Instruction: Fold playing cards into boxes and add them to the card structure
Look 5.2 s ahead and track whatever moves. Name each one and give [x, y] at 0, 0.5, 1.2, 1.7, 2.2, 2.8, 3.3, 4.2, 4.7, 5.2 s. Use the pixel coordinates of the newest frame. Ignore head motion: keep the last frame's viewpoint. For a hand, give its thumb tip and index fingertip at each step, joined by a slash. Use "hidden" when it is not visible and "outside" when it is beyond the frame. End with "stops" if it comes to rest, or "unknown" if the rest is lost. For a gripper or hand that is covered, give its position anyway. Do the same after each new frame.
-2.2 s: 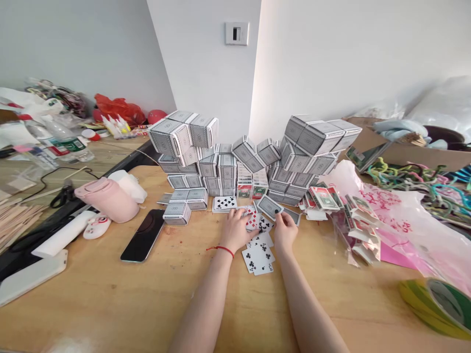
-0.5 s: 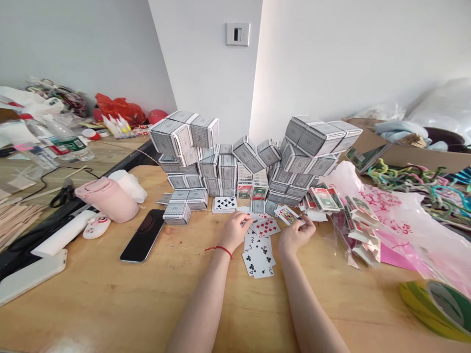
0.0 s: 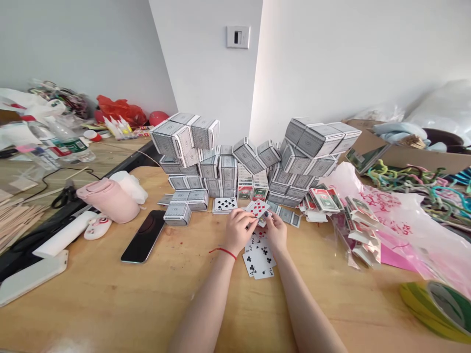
red diamonds playing card: [256, 209] [255, 217] [255, 221] stops
gray-backed face card: [265, 218] [249, 209] [247, 212] [247, 213] [247, 213] [247, 213] [246, 215] [247, 218] hidden hidden
left hand: [256, 222]/[257, 223] [244, 214]/[246, 206] [246, 218]/[248, 220] [247, 219]/[247, 222] [247, 219]/[247, 223] [246, 218]/[246, 221] [244, 215]/[247, 217] [249, 221]/[251, 219] stops
right hand: [267, 215]/[265, 212] [261, 218]/[261, 215] [261, 217]/[260, 215] [261, 217]/[260, 216] [261, 217]/[260, 216] [259, 219]/[258, 216] [260, 218]/[259, 216] [259, 220]/[260, 220] stops

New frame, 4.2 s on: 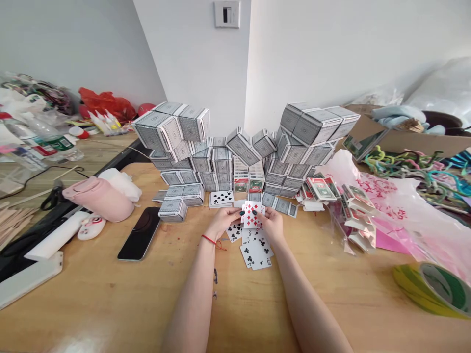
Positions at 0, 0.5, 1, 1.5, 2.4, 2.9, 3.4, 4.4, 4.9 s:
red diamonds playing card: [252, 215] [253, 214] [251, 214] [252, 214] [259, 208] [256, 209] [250, 207] [255, 207] [259, 210]
left hand: [245, 214]/[248, 212] [249, 213]/[248, 211] [248, 214]/[245, 213] [244, 208]/[245, 215] [254, 214]/[248, 223] [247, 208]/[248, 218] [243, 208]/[243, 212] [252, 214]/[252, 217] [255, 217]/[256, 220]
right hand: [256, 212]/[257, 212] [256, 211]/[257, 212] [255, 211]/[259, 214] [254, 212]/[259, 216] [264, 206]/[272, 216] [262, 207]/[265, 212] [261, 207]/[256, 207] [264, 210]/[262, 204] [267, 209]/[265, 210]

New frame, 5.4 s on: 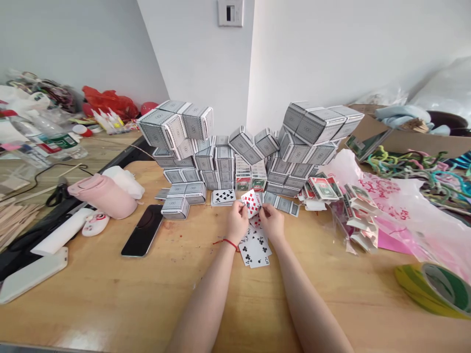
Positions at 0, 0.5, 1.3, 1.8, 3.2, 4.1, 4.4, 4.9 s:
red diamonds playing card: [251, 203] [256, 204] [253, 205] [253, 207] [250, 207] [251, 211] stops
left hand: [246, 207]/[245, 210] [255, 211]/[252, 216] [250, 209]/[248, 213] [249, 209]/[246, 212] [249, 205]/[248, 199] [246, 208]/[246, 198] [247, 208]/[248, 200] [245, 209]/[247, 205]

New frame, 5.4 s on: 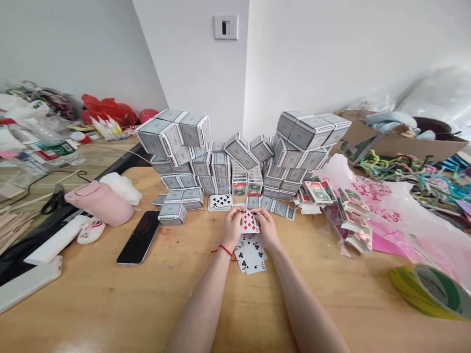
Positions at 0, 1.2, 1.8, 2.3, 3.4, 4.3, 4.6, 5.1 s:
red diamonds playing card: [249, 222] [245, 223] [244, 223] [246, 222] [248, 211] [247, 219] [246, 220] [248, 213]

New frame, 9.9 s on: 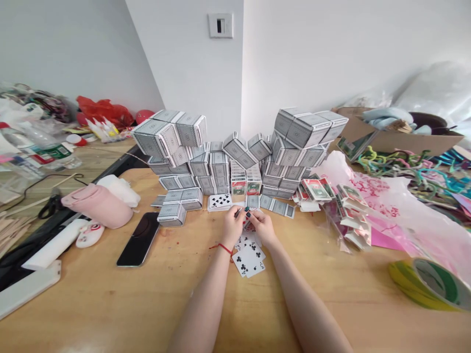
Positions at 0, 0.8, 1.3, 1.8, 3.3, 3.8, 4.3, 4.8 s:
left hand: [246, 210]/[246, 214] [246, 210]/[250, 211] [245, 209]/[247, 216] [242, 210]/[246, 209] [245, 213]/[248, 213] [244, 211]/[245, 210] [244, 211]/[244, 205] [240, 213]/[241, 203]
right hand: [248, 214]/[246, 221] [248, 214]/[247, 221] [250, 218]/[251, 226] [251, 212]/[248, 213] [259, 212]/[254, 213] [254, 212]/[254, 203] [255, 211]/[254, 204] [255, 211]/[252, 206]

